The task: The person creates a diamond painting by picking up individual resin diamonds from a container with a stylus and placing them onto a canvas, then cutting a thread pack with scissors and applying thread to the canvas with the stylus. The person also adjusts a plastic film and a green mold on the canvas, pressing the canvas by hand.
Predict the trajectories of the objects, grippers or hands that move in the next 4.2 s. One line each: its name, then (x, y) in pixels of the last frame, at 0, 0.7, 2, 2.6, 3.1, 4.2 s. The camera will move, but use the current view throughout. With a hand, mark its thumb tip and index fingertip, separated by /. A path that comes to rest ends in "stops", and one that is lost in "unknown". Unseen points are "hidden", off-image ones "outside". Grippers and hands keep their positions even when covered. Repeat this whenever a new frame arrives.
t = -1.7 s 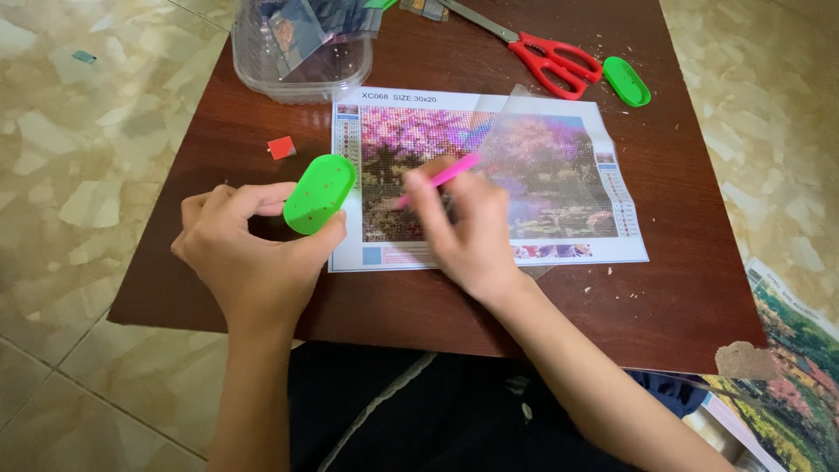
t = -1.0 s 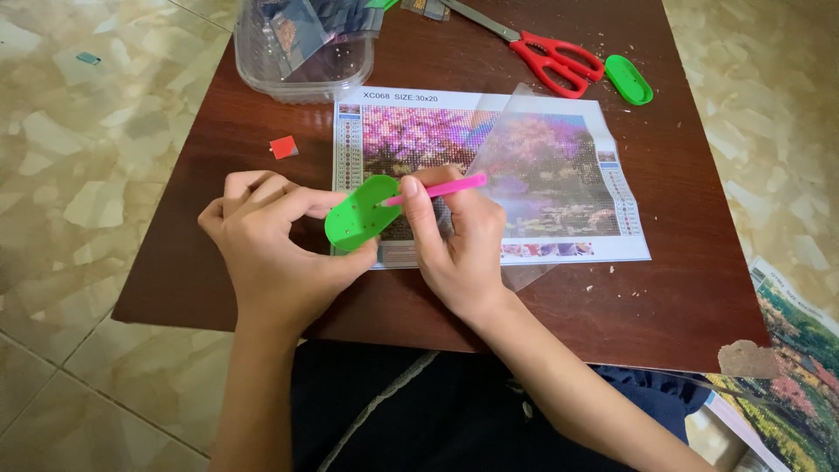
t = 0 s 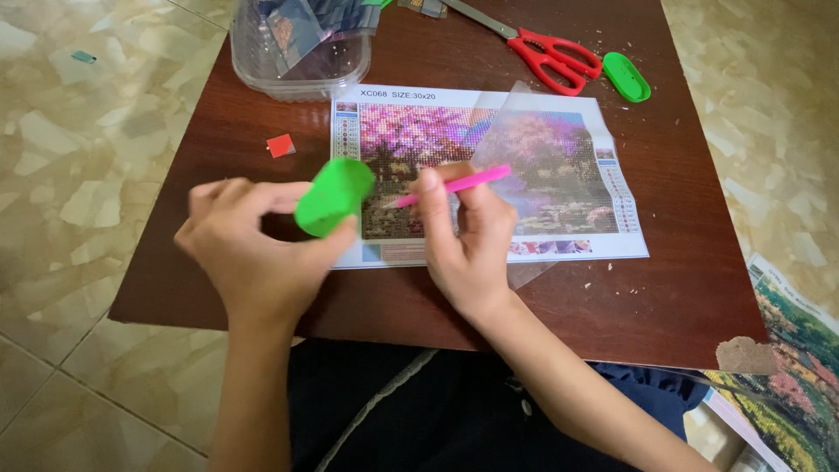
green oval tray with diamonds: (333, 197) (308, 196) (305, 193) (280, 184) (291, 195) (298, 195)
pink stylus pen: (450, 186) (426, 187) (450, 181) (512, 169) (518, 173) (420, 187)
clear plastic cover film: (534, 160) (534, 160) (534, 160) (506, 148) (489, 164) (523, 169)
left hand: (342, 216)/(315, 198) (323, 216)/(293, 200) (320, 210)/(289, 196) (296, 196)/(260, 196) (320, 205)/(273, 205) (316, 209)/(282, 205)
right hand: (422, 180)/(415, 183) (398, 187)/(397, 196) (428, 170)/(423, 186) (508, 154)/(484, 170) (524, 153)/(498, 171) (393, 184)/(395, 189)

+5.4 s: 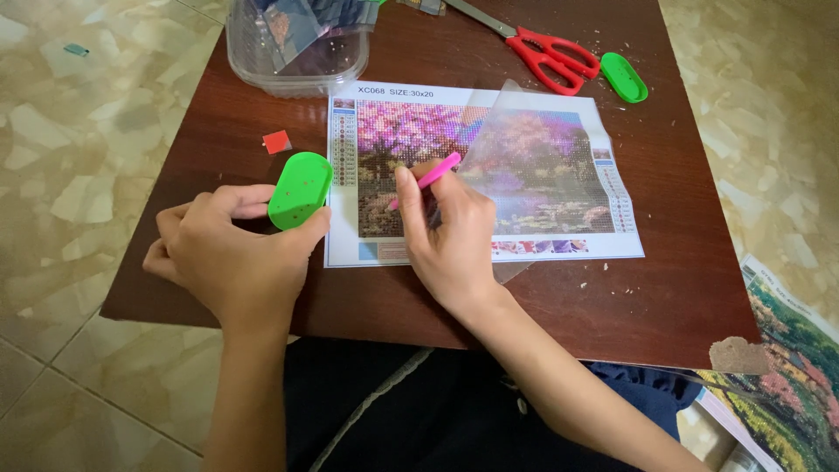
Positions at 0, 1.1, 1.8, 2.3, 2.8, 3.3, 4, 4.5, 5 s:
pink stylus pen: (426, 180) (564, 164) stops
clear plastic cover film: (527, 165) (500, 181) (500, 182) (499, 182) (499, 182) (500, 181) stops
right hand: (400, 175)/(401, 189) (564, 145)/(540, 166) (561, 145)/(535, 166) (559, 144)/(535, 166) stops

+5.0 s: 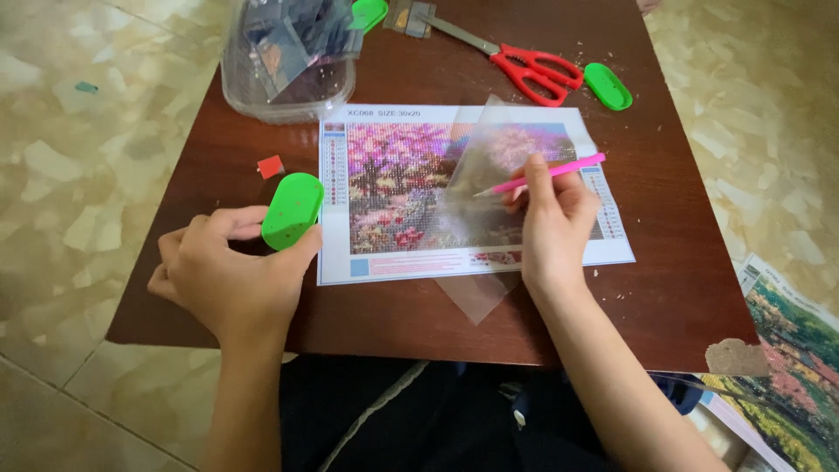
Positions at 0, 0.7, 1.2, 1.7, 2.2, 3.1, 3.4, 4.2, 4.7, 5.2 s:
green oval tray with diamonds: (292, 211) (520, 188) (656, 212) (727, 208) stops
pink stylus pen: (541, 174) (582, 167) (696, 212) (744, 220) (655, 251) (648, 256) (648, 257) (601, 241) stops
clear plastic cover film: (488, 197) (582, 223) (582, 223) (582, 223) (584, 171) (445, 129) (522, 182) (509, 202) (505, 213) (483, 202)
pink blossom diamond painting canvas: (469, 187) (469, 187) (469, 187) (469, 187) (469, 187) (469, 187) (469, 187) (490, 204) (491, 213) (487, 204)
left hand: (313, 226)/(274, 219) (481, 217)/(453, 184) (622, 244)/(602, 205) (634, 282)/(648, 249) (548, 225)/(524, 178) (398, 168)/(371, 133) (497, 191)/(508, 161) (519, 199)/(482, 152) (524, 201)/(480, 158) (445, 163)/(399, 128)
right hand: (537, 158)/(517, 179) (565, 134)/(533, 142) (661, 193)/(666, 195) (713, 206)/(724, 199) (623, 249)/(631, 232) (615, 254)/(621, 245) (617, 254)/(625, 242) (575, 253)/(582, 229) (583, 245)/(589, 237) (585, 246)/(587, 235)

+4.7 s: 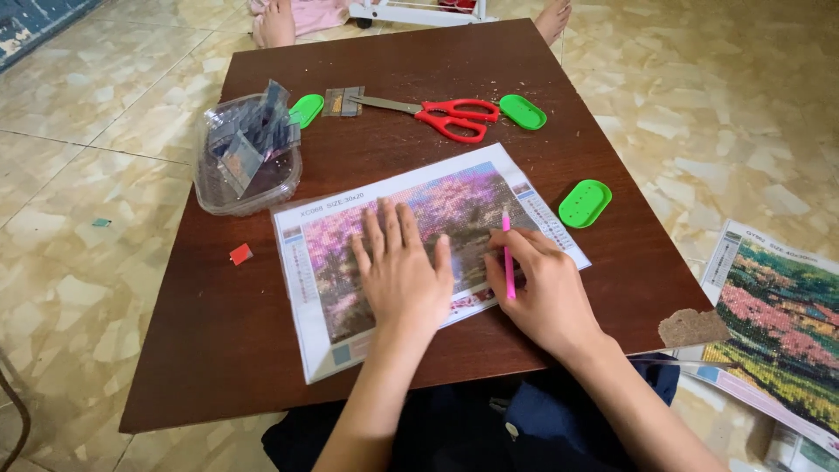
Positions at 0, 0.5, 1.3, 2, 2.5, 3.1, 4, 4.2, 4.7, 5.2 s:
pink stylus pen: (507, 254) (508, 254) (638, 238) (641, 240) (559, 287) (562, 263) (634, 162) (631, 163) (649, 178) (602, 231)
clear plastic cover film: (422, 250) (415, 242) (405, 240) (404, 241) (404, 241) (411, 239) stops
left hand: (443, 234)/(402, 206) (368, 220)/(330, 198) (532, 293)/(508, 232) (512, 267)/(505, 234) (505, 262)/(507, 237) (510, 274)/(514, 227) (495, 247)/(485, 258) stops
right hand: (490, 263)/(493, 254) (493, 263)/(492, 253) (618, 225)/(619, 215) (621, 225)/(623, 217) (536, 280)/(549, 281) (539, 258)/(536, 249) (613, 160)/(613, 176) (609, 160)/(610, 177) (629, 171)/(616, 181) (571, 229)/(575, 240)

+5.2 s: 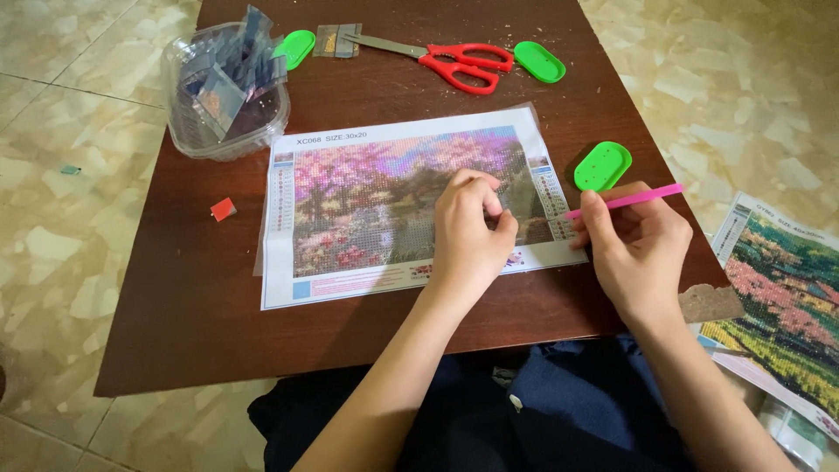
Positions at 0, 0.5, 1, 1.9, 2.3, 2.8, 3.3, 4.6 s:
pink stylus pen: (621, 202) (615, 202) (688, 132) (668, 126) (677, 124) (618, 193) (603, 197) (650, 149)
right hand: (587, 199)/(590, 211) (581, 201)/(587, 210) (665, 126)/(662, 131) (648, 119)/(648, 131) (656, 118)/(651, 129) (585, 192)/(588, 198) (576, 192)/(575, 205) (623, 145)/(629, 158)

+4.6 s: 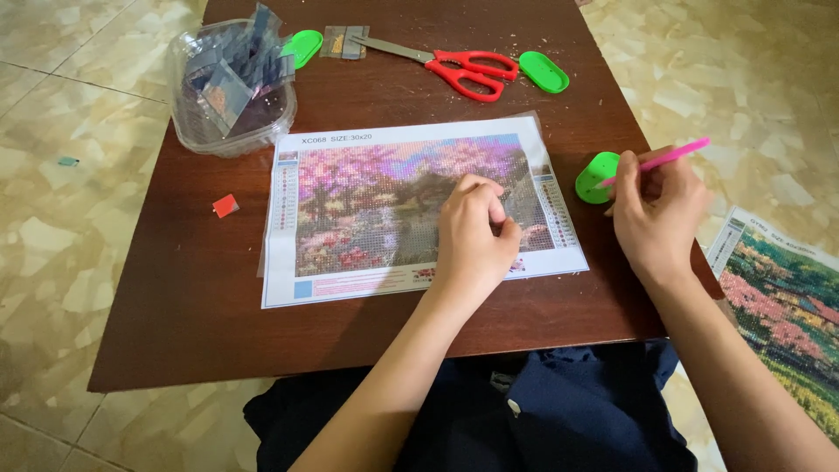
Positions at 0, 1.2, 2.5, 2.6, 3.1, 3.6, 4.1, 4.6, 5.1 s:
pink stylus pen: (653, 163) (595, 215) (683, 159) (690, 149) (654, 152) (651, 153) (646, 183) (603, 214) (629, 211)
right hand: (626, 157)/(632, 171) (568, 207)/(565, 225) (657, 146)/(652, 157) (668, 137)/(665, 144) (626, 146)/(627, 158) (622, 149)/(622, 157) (616, 176)/(615, 177) (570, 207)/(567, 221) (601, 204)/(601, 214)

